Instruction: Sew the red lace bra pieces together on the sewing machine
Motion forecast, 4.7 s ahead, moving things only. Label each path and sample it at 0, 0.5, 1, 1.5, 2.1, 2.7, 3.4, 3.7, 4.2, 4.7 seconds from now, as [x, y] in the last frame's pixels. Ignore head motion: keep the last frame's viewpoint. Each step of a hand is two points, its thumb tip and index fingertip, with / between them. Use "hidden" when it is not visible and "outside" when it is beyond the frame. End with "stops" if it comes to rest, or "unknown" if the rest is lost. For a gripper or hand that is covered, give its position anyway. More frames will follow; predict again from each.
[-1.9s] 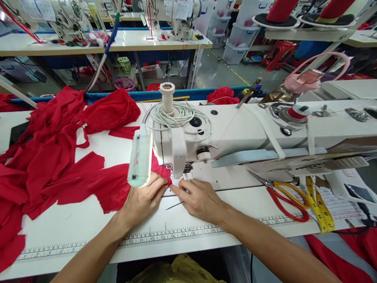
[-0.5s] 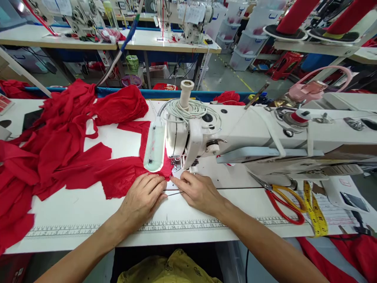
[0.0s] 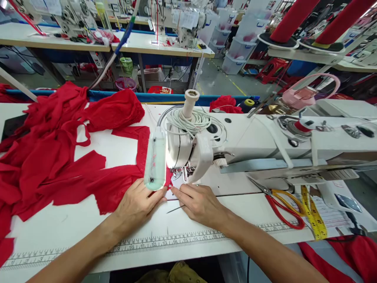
left hand: [163, 194]/[166, 188] [160, 191]/[166, 187] [161, 193]/[168, 187] [162, 194]/[168, 186] [162, 181]/[169, 183] [162, 184]/[169, 187] [159, 185]/[171, 186] [163, 187]/[171, 185] [157, 189]/[169, 185] [165, 185]/[169, 185]

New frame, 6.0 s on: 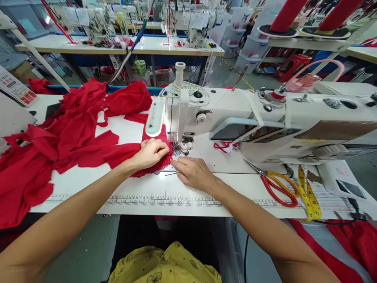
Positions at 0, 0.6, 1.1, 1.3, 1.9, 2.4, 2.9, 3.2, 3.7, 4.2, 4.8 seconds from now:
red lace bra: [165, 157] [166, 159] [166, 160] [166, 159] [166, 148] [169, 150] [168, 150] [167, 150] [167, 148] [165, 147] [162, 145]
left hand: [169, 149]/[164, 156] [169, 153]/[168, 157] [169, 152]/[167, 158] [169, 153]/[167, 159] [167, 156]/[172, 159] [165, 157]/[173, 157] [162, 160]/[173, 160] [157, 161]/[170, 159] [163, 160]/[173, 153] [160, 162]/[172, 156] [157, 160]/[170, 153]
right hand: [180, 169]/[173, 166] [181, 170]/[174, 167] [180, 170]/[174, 167] [180, 170]/[174, 167] [178, 168]/[173, 166] [180, 166]/[174, 164] [181, 163]/[173, 160] [179, 164]/[173, 161] [180, 164]/[172, 158] [182, 163]/[173, 157] [181, 164]/[172, 155]

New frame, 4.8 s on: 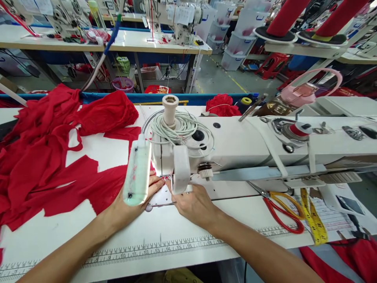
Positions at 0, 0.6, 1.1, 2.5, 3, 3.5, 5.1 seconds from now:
red lace bra: [153, 172] [157, 177] [156, 175] [156, 172] hidden hidden outside
left hand: [148, 191]/[163, 182] [156, 183]/[159, 179] [151, 183]/[162, 181] [151, 187]/[164, 179] unknown
right hand: [178, 193]/[166, 182] [180, 190]/[178, 196] [179, 191]/[171, 190] [194, 197]/[180, 192] [194, 196]/[180, 194] [195, 179]/[184, 181] [197, 263]/[193, 267]

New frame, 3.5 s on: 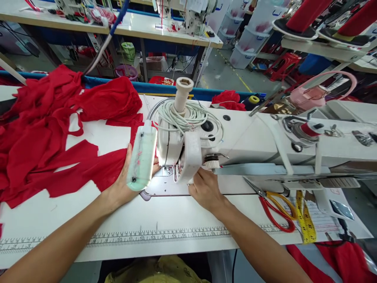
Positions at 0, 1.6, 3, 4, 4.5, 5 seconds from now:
red lace bra: hidden [145, 279] [160, 204] [159, 203] [160, 196] [160, 195]
right hand: [195, 172]/[185, 173] [193, 249]/[189, 253] [163, 204]/[163, 194] [163, 205]/[162, 190] [163, 207]/[166, 180] [168, 217]/[166, 177]

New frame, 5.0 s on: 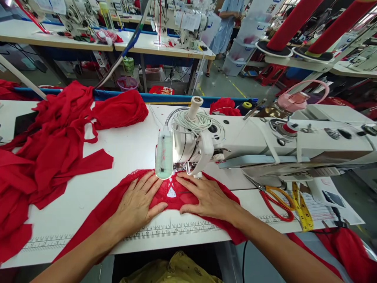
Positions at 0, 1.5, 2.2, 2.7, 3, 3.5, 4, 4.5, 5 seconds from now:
thin metal awl: hidden [174, 199] [176, 199] [180, 204] [181, 203] [183, 201] hidden hidden hidden
left hand: [165, 201]/[163, 176] [167, 213]/[172, 201] [139, 234]/[153, 215] unknown
right hand: [180, 213]/[176, 177] [178, 191]/[165, 193] [179, 190]/[165, 190] [180, 193]/[168, 192] [172, 204]/[170, 187] [173, 206]/[174, 183] [172, 210]/[173, 184] [176, 210]/[176, 185] [177, 209]/[176, 184]

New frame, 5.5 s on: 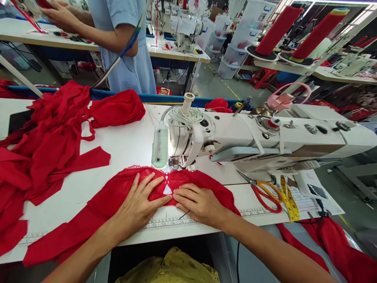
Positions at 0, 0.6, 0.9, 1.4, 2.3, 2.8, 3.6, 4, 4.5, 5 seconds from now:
red lace bra: [167, 189] [168, 190] [165, 192] [166, 195] [165, 193] [165, 195] [171, 193] [165, 190] [157, 183] [157, 181]
thin metal awl: [184, 215] [185, 214] [185, 190] hidden hidden hidden [197, 183] [192, 178] [183, 174] [182, 172]
left hand: [152, 198]/[173, 196] [154, 200]/[171, 198] [156, 191]/[158, 174] [164, 199]/[167, 198] [157, 204]/[160, 180] [158, 199]/[155, 173] [166, 192]/[161, 191] [163, 194]/[161, 189] [163, 191]/[154, 191] [161, 183]/[155, 185]
right hand: [177, 204]/[173, 197] [178, 203]/[174, 196] [180, 186]/[181, 171] [173, 197]/[169, 196] [175, 215]/[167, 188] [175, 194]/[174, 177] [179, 193]/[177, 188] [170, 189]/[176, 185] [160, 185]/[162, 172] [161, 181]/[165, 169]

